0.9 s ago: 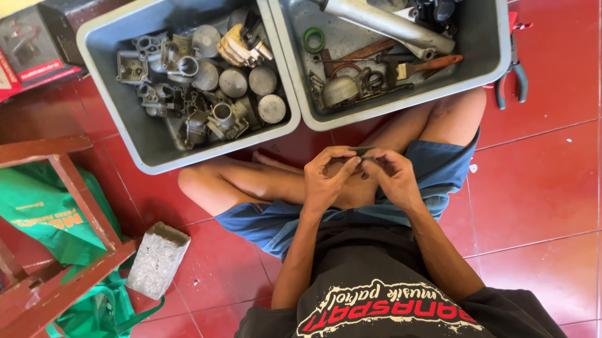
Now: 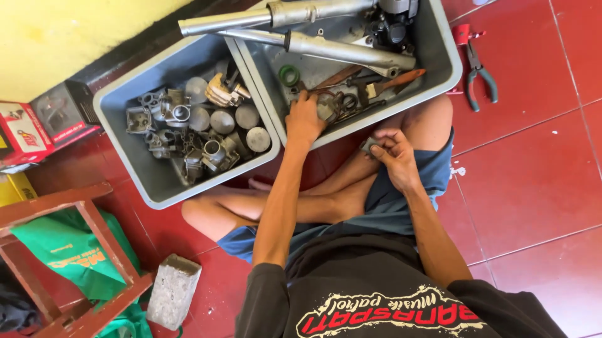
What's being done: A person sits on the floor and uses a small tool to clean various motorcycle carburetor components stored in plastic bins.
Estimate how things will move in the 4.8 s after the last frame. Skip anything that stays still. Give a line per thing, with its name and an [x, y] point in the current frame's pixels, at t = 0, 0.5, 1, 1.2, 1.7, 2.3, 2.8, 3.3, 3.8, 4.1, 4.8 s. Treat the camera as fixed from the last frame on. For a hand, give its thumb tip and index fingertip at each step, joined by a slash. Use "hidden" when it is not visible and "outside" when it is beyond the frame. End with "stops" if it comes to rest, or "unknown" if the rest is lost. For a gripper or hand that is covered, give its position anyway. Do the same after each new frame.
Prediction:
silver carburetor float bowl: [325, 107] [299, 174] [311, 178] [310, 184] [292, 187] [288, 192] [279, 181] [336, 199] [304, 188] [307, 182] [299, 189]
small dark piece of sandpaper: [371, 146] [377, 163] [359, 188] [359, 183] [347, 181] [335, 181] [325, 184] [342, 165] [345, 175] [330, 179] [319, 185]
left hand: [322, 122]/[315, 101] [267, 162]/[296, 158] [286, 186]/[306, 168] [292, 187]/[301, 167] [274, 191]/[279, 166] [283, 195]/[271, 172] [275, 188]/[260, 169] [319, 201]/[325, 181] [292, 184]/[299, 167] [300, 182]/[301, 163] [288, 187]/[293, 169]
right hand: [371, 147]/[377, 134] [381, 157]/[375, 146] [366, 175]/[364, 188] [354, 210]/[358, 182] [343, 193]/[348, 182] [326, 182]/[337, 181] [322, 179]/[327, 173] [347, 152]/[346, 145] [348, 162]/[352, 161] [326, 184]/[331, 167] [316, 184]/[317, 175]

